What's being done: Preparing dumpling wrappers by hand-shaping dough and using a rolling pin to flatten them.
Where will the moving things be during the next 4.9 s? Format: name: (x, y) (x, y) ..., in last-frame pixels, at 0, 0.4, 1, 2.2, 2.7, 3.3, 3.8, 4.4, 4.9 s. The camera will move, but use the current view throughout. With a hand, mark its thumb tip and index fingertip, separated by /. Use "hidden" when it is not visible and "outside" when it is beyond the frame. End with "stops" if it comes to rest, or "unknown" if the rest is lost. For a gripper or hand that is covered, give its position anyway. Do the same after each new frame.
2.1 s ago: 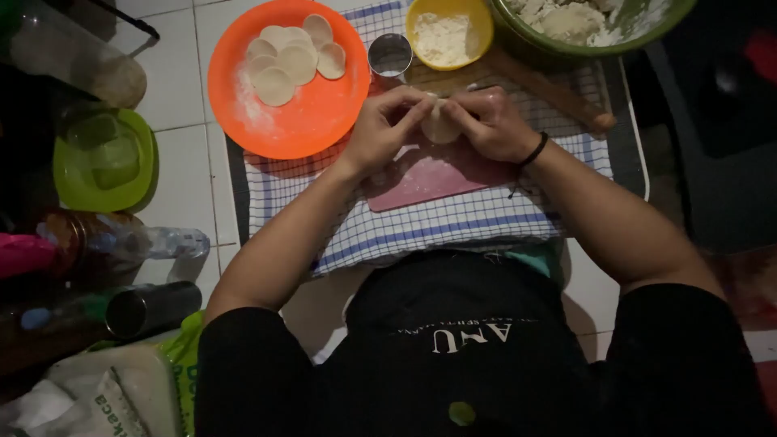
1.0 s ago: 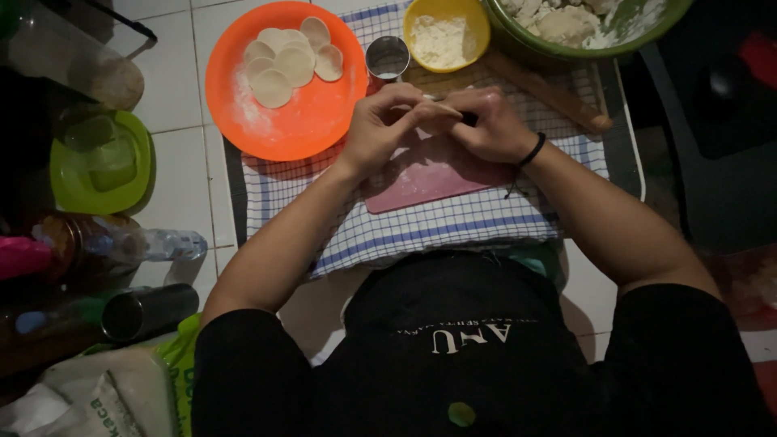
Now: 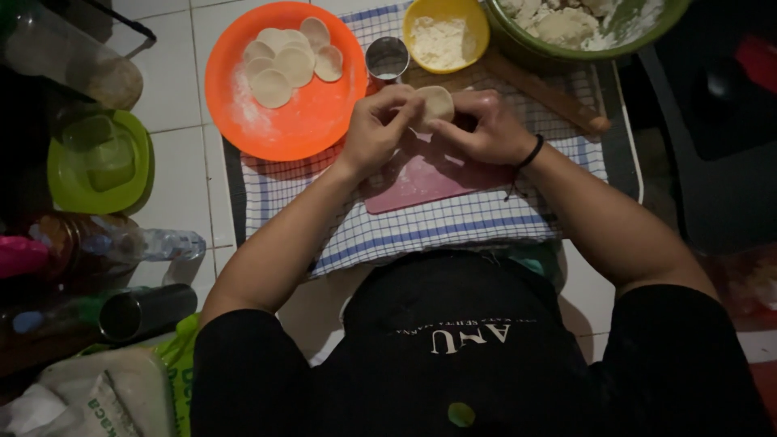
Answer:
round dough wrapper: (431, 108) (438, 110) (433, 114) (426, 102) (430, 117) (435, 118) (437, 124) stops
left hand: (417, 101)/(424, 105) (433, 123)/(430, 119) (433, 121)/(430, 120) (423, 110)/(426, 103) (422, 115)/(421, 121) (424, 118)/(423, 118) (442, 134)/(440, 114) (433, 121)/(429, 123) (433, 114)/(434, 115)
right hand: (434, 127)/(445, 132) (436, 130)/(440, 137) (434, 130)/(432, 140) (440, 115)/(444, 123) (435, 138)/(446, 136) (435, 135)/(435, 134) (436, 135)/(434, 143) (428, 135)/(438, 148) (430, 137)/(441, 147)

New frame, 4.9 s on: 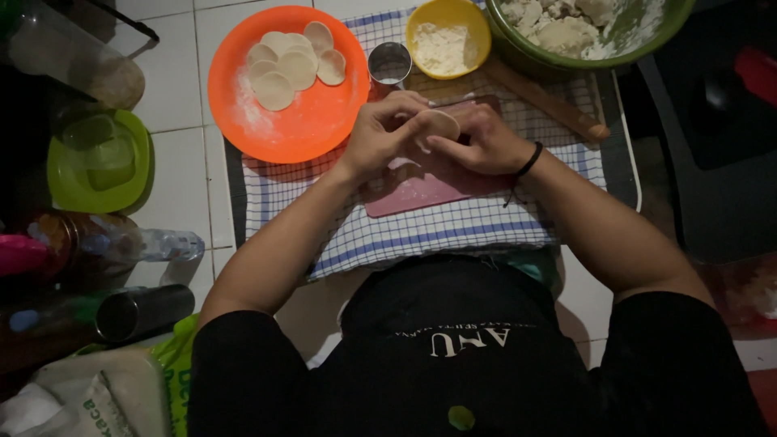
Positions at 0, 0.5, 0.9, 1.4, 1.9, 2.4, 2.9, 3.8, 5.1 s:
round dough wrapper: (438, 129) (432, 125) (435, 117) (442, 100) (441, 103) (430, 115) (423, 106) (438, 105) (437, 105)
left hand: (432, 118)/(433, 118) (431, 118)/(430, 123) (430, 103)/(435, 106) (436, 92)/(438, 102) (434, 96)/(436, 96) (432, 114)/(436, 108) (427, 101)/(427, 102) (432, 113)/(431, 109) (436, 111)/(435, 109)
right hand: (429, 140)/(440, 150) (430, 144)/(439, 146) (437, 131)/(446, 142) (433, 114)/(441, 124) (438, 118)/(445, 123) (410, 126)/(433, 127) (431, 124)/(439, 118) (432, 124)/(427, 124) (432, 124)/(443, 129)

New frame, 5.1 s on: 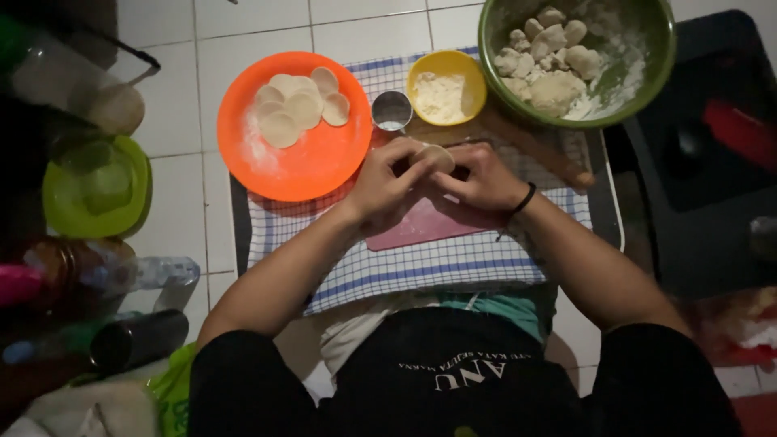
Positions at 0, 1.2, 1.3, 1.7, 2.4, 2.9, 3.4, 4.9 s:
round dough wrapper: (435, 160) (428, 154) (428, 151) (421, 157) (444, 194) stops
left hand: (434, 167)/(433, 163) (424, 155)/(419, 165) (428, 154)/(425, 166) (409, 147)/(416, 157) (444, 178)/(446, 188) stops
right hand: (430, 177)/(440, 181) (424, 176)/(437, 188) (423, 174)/(437, 189) (419, 190)/(424, 172) (427, 151)/(423, 164) (420, 166)/(430, 173) (419, 167)/(432, 175) (413, 161)/(403, 162)

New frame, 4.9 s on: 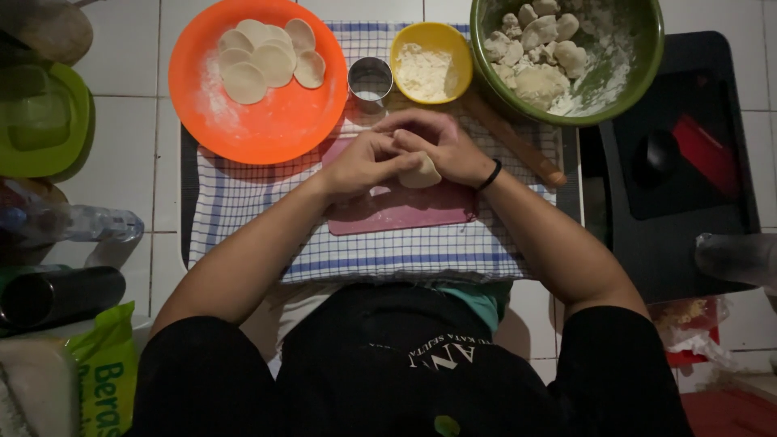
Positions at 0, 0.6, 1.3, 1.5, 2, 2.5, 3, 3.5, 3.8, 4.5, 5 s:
right hand: (392, 133)/(381, 134) (396, 133)/(397, 137) (397, 129)/(395, 140) (396, 134)/(390, 142) (397, 139)/(397, 146) (394, 143)/(391, 139) (399, 145)/(406, 149) (395, 144)/(404, 147) (397, 143)/(396, 143) stops

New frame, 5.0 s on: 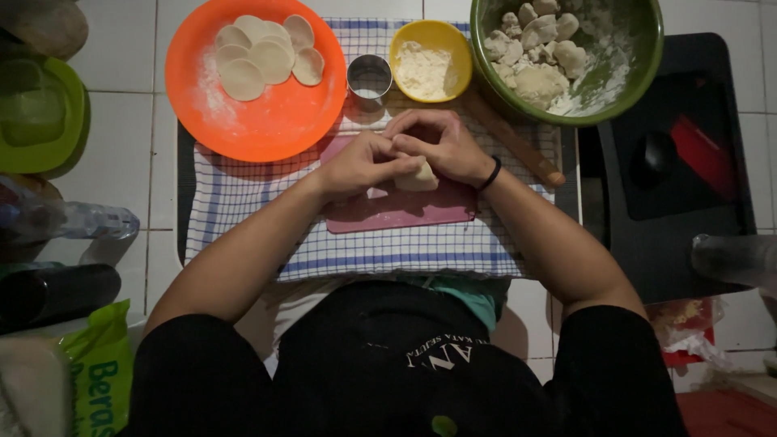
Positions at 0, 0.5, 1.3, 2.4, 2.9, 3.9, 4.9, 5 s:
round dough wrapper: (418, 176) (416, 177) (416, 171) (412, 133) (404, 131) (407, 136) (392, 135) (394, 135)
left hand: (414, 163)/(417, 169) (413, 163)/(417, 170) (417, 164)/(419, 172) (411, 134)/(408, 140) (407, 128)/(405, 135) (411, 127)/(412, 140) (399, 134)/(403, 129) (401, 136)/(404, 128)
right hand: (392, 142)/(390, 142) (391, 142)/(388, 142) (399, 141)/(400, 140) (427, 108)/(427, 135) (434, 100)/(420, 132) (436, 107)/(420, 135) (398, 143)/(392, 136) (398, 144)/(392, 137)

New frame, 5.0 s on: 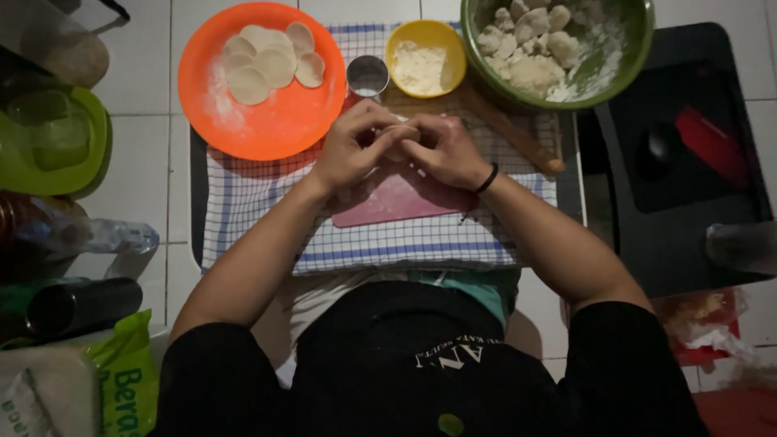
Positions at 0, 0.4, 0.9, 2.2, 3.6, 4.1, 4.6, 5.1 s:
left hand: (404, 136)/(407, 128) (402, 132)/(404, 129) (394, 122)/(395, 119) (392, 118)/(389, 112) (400, 137)/(396, 129) (389, 119)/(391, 122) (396, 128)/(395, 127) (399, 134)/(397, 132)
right hand: (403, 145)/(397, 138) (401, 149)/(398, 139) (398, 139)/(408, 140) (400, 129)/(414, 152) (387, 151)/(405, 161) (395, 143)/(411, 156) (396, 143)/(420, 162) (398, 146)/(411, 162)

